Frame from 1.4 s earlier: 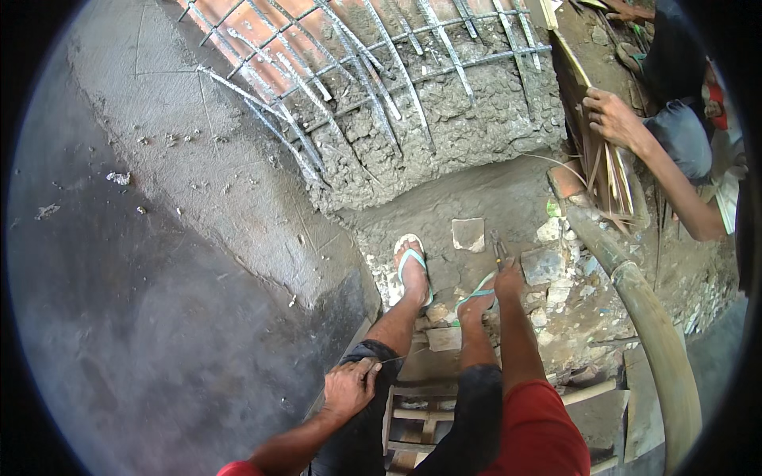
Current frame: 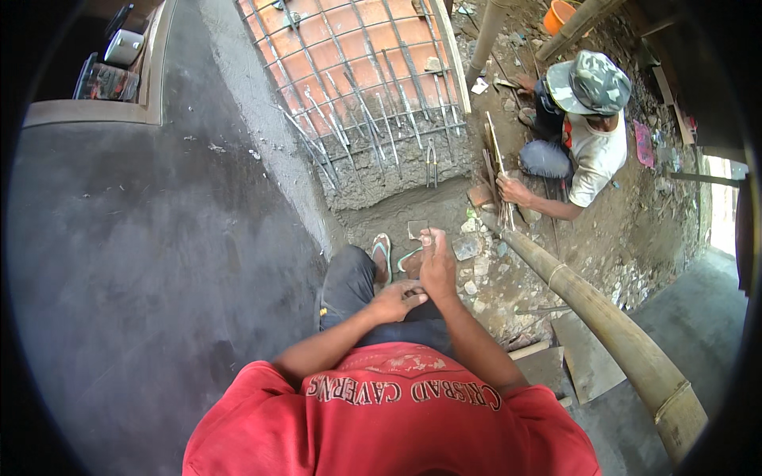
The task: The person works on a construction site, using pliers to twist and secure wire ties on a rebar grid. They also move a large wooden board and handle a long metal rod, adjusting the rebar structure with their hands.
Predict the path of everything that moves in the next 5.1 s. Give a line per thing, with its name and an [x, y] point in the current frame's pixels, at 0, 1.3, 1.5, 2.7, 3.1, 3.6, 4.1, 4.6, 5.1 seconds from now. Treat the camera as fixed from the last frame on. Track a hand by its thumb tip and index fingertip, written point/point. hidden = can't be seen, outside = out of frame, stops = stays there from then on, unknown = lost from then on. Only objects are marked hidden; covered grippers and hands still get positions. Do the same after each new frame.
short thin tie wire: hidden [436, 207] [438, 210] [454, 233] [452, 143] [402, 149] [392, 146] stops
left hand: [425, 298]/[423, 288] [419, 234]/[415, 228] [414, 235]/[411, 230] [432, 243]/[427, 238] [439, 160]/[431, 168] [388, 152]/[386, 150] [379, 150]/[376, 148] stops
right hand: [425, 241]/[423, 236] [439, 228]/[436, 219] [446, 230]/[444, 218] [444, 258]/[441, 249] [456, 177]/[452, 164] [409, 157]/[405, 156] [392, 156]/[392, 160] stops

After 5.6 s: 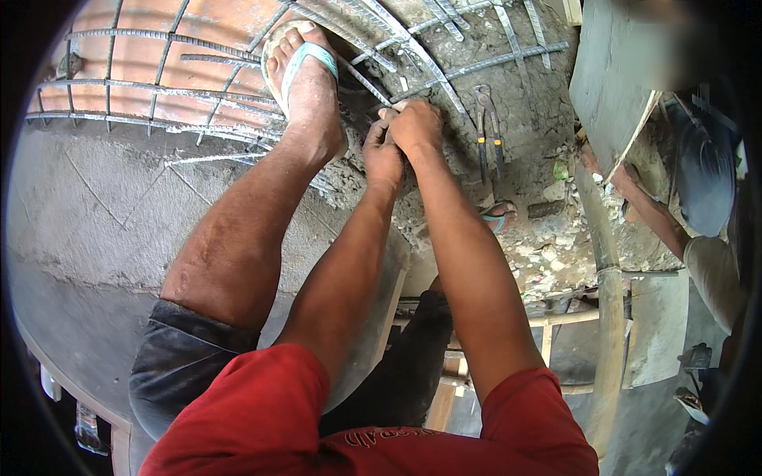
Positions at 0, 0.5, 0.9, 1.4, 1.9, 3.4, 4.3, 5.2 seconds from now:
pliers with black and yellow handles: [489, 136] [489, 136] [489, 136] [497, 138] [421, 173] [404, 151] [434, 144] [423, 146]
left hand: [397, 120]/[395, 114] [382, 107]/[390, 106] [378, 114]/[373, 120] [399, 99]/[392, 106] [413, 168]/[421, 161] [390, 131]/[410, 144] [420, 111]/[429, 122] [415, 102]/[419, 116]
right hand: [386, 110]/[397, 113] [399, 115]/[407, 118] [432, 145]/[441, 145] [480, 173]/[499, 160] [432, 197]/[426, 190] [397, 173]/[417, 162] [445, 160]/[450, 156] [424, 188]/[427, 186]

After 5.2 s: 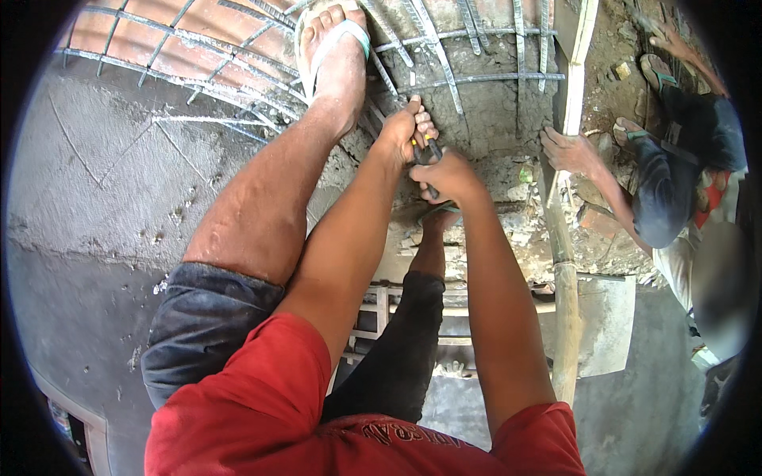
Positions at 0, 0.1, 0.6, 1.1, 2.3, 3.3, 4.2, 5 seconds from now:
pliers with black and yellow handles: [420, 138] [431, 133] [427, 141] [463, 242] [460, 153] [472, 108] stops
short thin tie wire: hidden hidden hidden hidden [355, 218] [361, 47] [375, 53] [368, 57]
left hand: [417, 97]/[420, 110] [420, 96]/[426, 108] [416, 108]/[416, 117] [456, 197]/[474, 205] [348, 223]/[356, 218] [362, 51]/[361, 42] stops
right hand: [417, 175]/[418, 174] [425, 171]/[427, 172] [418, 172]/[428, 174] [455, 275]/[441, 270] [447, 190]/[477, 168] [426, 88]/[428, 90] [383, 57]/[388, 57] [380, 64]/[382, 58]

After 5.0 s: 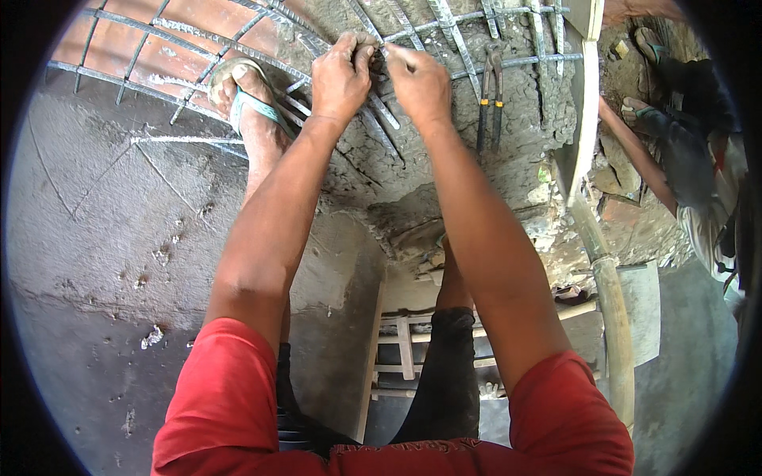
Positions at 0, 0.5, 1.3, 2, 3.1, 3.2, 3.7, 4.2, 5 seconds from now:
pliers with black and yellow handles: [489, 101] [489, 101] [506, 103] [442, 95] [451, 56] [450, 58] [448, 53] [457, 82] [471, 84]
left hand: [375, 46]/[369, 37] [388, 32]/[392, 20] [389, 50]/[386, 43] [409, 84]/[446, 85] [408, 57]/[446, 30] [409, 60]/[445, 32] [406, 38]/[418, 30] [450, 64]/[455, 76] [437, 29]/[451, 47]
right hand: [391, 56]/[391, 51] [384, 56]/[390, 58] [490, 119]/[502, 111] [441, 103]/[452, 102] [455, 56]/[460, 48] [451, 57]/[458, 49] [450, 71]/[451, 27] [453, 119]/[465, 113] [454, 119]/[472, 121]

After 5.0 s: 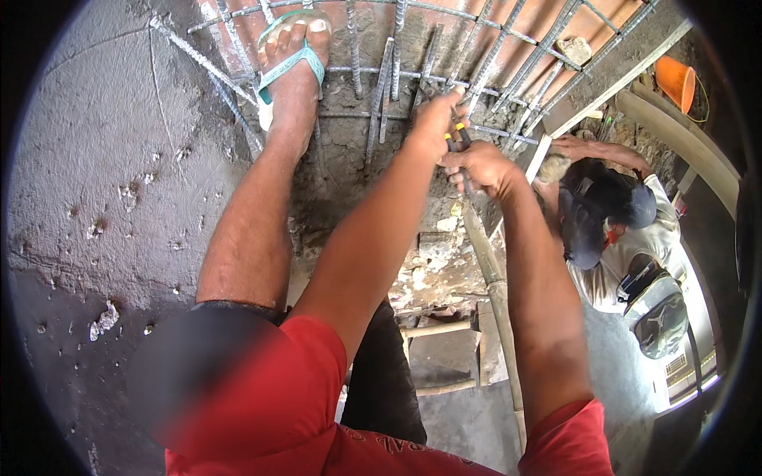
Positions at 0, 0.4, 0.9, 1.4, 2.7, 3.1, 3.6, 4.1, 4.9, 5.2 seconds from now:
pliers with black and yellow handles: [455, 131] [470, 120] [436, 141] hidden [473, 166] [473, 166] hidden hidden hidden hidden
left hand: [461, 85]/[460, 101] [454, 82]/[459, 94] [452, 98]/[427, 99] [472, 160]/[456, 136] [338, 423]/[331, 419] [406, 427]/[414, 413] [368, 427]/[352, 415] [465, 409]/[451, 389] [570, 345]/[567, 336] [620, 340]/[618, 331]
right hand: [447, 156]/[456, 162] [469, 138]/[480, 136] [431, 155]/[434, 159] [404, 150]/[407, 137] [424, 364]/[424, 359] [385, 395]/[364, 383] [432, 396]/[438, 376] [460, 399]/[458, 386] [540, 369]/[540, 362] [555, 357]/[553, 353]

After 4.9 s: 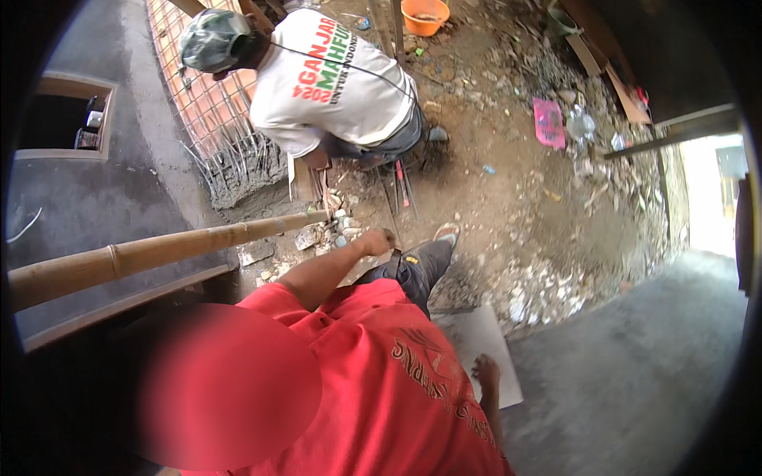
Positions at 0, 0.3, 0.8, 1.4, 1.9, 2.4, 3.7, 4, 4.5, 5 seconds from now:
long thin wire: hidden hidden hidden hidden hidden [493, 97] [607, 87] [624, 114] [627, 139] [594, 160]
left hand: [399, 246]/[394, 241] [490, 191]/[482, 188] [512, 148]/[496, 150] [531, 125]/[517, 120] [482, 101]/[469, 86] [497, 97]/[489, 98] [609, 107]/[602, 106] [625, 137]/[618, 135] [647, 165]/[627, 160] [616, 239]/[604, 245]
right hand: [478, 360]/[481, 354] [511, 341]/[512, 338] [599, 192]/[599, 195] [549, 116]/[547, 114] [525, 136]/[524, 135] [506, 98]/[507, 88] [606, 65]/[604, 73] [633, 100]/[630, 105] [623, 107]/[621, 119] [606, 124]/[603, 125]

